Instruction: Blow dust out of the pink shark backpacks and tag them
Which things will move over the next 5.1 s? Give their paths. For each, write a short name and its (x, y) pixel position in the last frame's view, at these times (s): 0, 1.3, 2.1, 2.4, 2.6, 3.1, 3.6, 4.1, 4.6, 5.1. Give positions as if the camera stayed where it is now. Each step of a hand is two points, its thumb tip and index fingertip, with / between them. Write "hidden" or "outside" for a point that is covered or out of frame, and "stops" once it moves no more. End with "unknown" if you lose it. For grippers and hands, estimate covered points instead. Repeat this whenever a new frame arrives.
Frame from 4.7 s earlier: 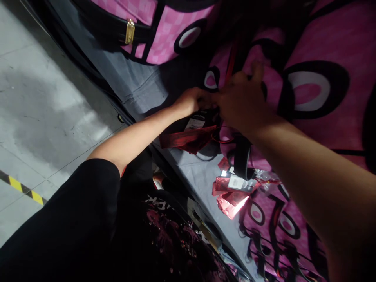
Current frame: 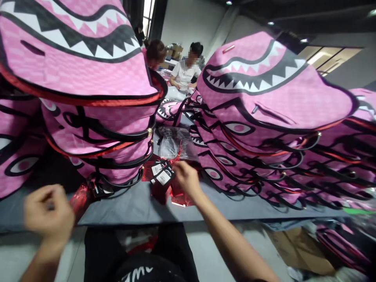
red and black hang tag set: (163, 179) (165, 195) (79, 191) (86, 190) (82, 195) (89, 190) (97, 190) (89, 200) (83, 198) (84, 199)
left hand: (69, 191)/(67, 175) (165, 171)/(165, 170) (70, 178)/(79, 173) (77, 174)/(87, 171) (73, 175)/(83, 172) (91, 172)/(96, 167) (98, 171)/(103, 170) (92, 213)/(93, 175) (77, 185)/(83, 181) (89, 180)/(93, 181)
right hand: (176, 169)/(169, 167) (167, 187)/(168, 189) (107, 170)/(104, 163) (105, 171)/(102, 163) (106, 171)/(103, 164) (107, 168)/(109, 167) (110, 168)/(110, 165) (104, 166)/(108, 164) (89, 175)/(87, 175) (92, 179)/(93, 181)

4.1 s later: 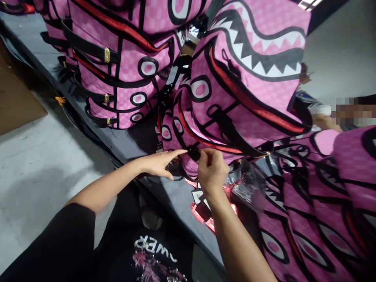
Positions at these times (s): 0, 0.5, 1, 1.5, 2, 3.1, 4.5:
red and black hang tag set: (175, 166) (174, 162) (175, 164) (176, 166) (175, 165) (172, 165) (168, 161)
left hand: (172, 175)/(188, 152) (178, 151)/(180, 151) (186, 154)/(187, 156) (181, 156)/(181, 159) (181, 156)/(177, 159) (180, 158)/(181, 159) (187, 160)/(185, 157)
right hand: (204, 152)/(203, 153) (192, 151)/(186, 149) (192, 155)/(190, 156) (189, 160)/(183, 159) (188, 158)/(186, 159) (188, 158)/(186, 159) (198, 158)/(200, 157)

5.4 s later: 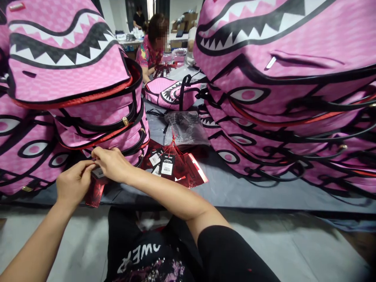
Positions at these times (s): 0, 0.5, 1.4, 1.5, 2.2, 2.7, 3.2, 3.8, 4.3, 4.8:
red and black hang tag set: (99, 174) (107, 182) stops
red and black hang tag set: (167, 166) (168, 171) (154, 174) (143, 179) (71, 159) (65, 169) (55, 166) (67, 166) (77, 161) (76, 160)
left hand: (92, 165)/(95, 163) (168, 153)/(170, 146) (154, 151)/(156, 147) (135, 156)/(140, 155) (60, 143)/(67, 137) (62, 153)/(63, 136) (46, 142)/(50, 141) (62, 144)/(70, 142) (69, 145)/(72, 147) (66, 146)/(71, 150)
right hand: (93, 163)/(89, 159) (181, 149)/(178, 149) (156, 153)/(154, 153) (138, 159)/(136, 159) (79, 134)/(79, 128) (67, 120)/(80, 120) (40, 135)/(49, 137) (53, 143)/(63, 146) (70, 145)/(72, 150) (66, 142)/(72, 146)

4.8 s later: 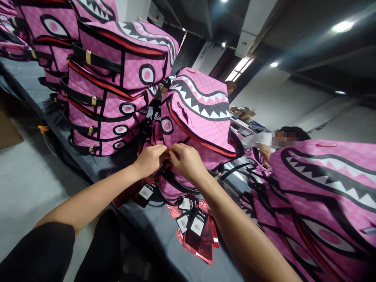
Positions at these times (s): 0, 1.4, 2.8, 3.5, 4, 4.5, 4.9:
red and black hang tag set: (162, 167) (162, 168) (163, 166) (166, 155) (144, 157) hidden hidden
bunch of red and black hang tags: (194, 227) (194, 227) (194, 227) (194, 227) (194, 227) (194, 227) (195, 214)
stack of pink shark backpacks: (179, 172) (179, 172) (179, 172) (179, 172) (168, 158) (149, 148) (148, 150)
pink shark backpack: (199, 116) (199, 116) (199, 116) (199, 116) (187, 102) (179, 102) (194, 101)
left hand: (166, 153)/(166, 157) (164, 153)/(168, 152) (166, 152)/(168, 151) (178, 164)/(180, 146) (168, 174)/(176, 166) (138, 156)/(144, 146) (151, 190)/(167, 181)
right hand: (171, 152)/(171, 157) (171, 150)/(175, 146) (177, 150)/(178, 144) (208, 177)/(213, 165) (182, 170)/(173, 167) unknown

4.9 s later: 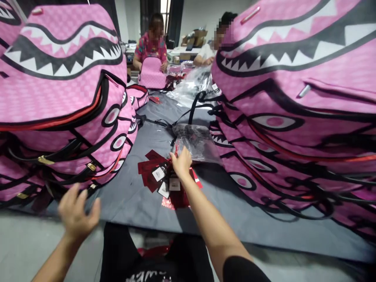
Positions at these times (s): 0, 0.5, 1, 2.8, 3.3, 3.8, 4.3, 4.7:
bunch of red and black hang tags: (168, 180) (220, 206) (201, 183) (200, 164) stops
clear plastic bag: (194, 143) (194, 147) (165, 161) (165, 144) stops
pink shark backpack: (62, 69) (62, 69) (62, 69) outside (151, 217) (179, 229) (172, 240) (172, 222)
green lighter: hidden hidden hidden (199, 178) (211, 213) (265, 223) (181, 254) (207, 241)
left hand: (99, 200)/(86, 191) (191, 160)/(196, 149) (146, 171)/(155, 160) unknown
right hand: (169, 155)/(173, 152) (226, 171)/(225, 176) (202, 153)/(199, 155) (189, 183)/(193, 178) (202, 211)/(199, 197) (238, 227)/(232, 219) (180, 253)/(172, 227) (204, 242)/(207, 230)

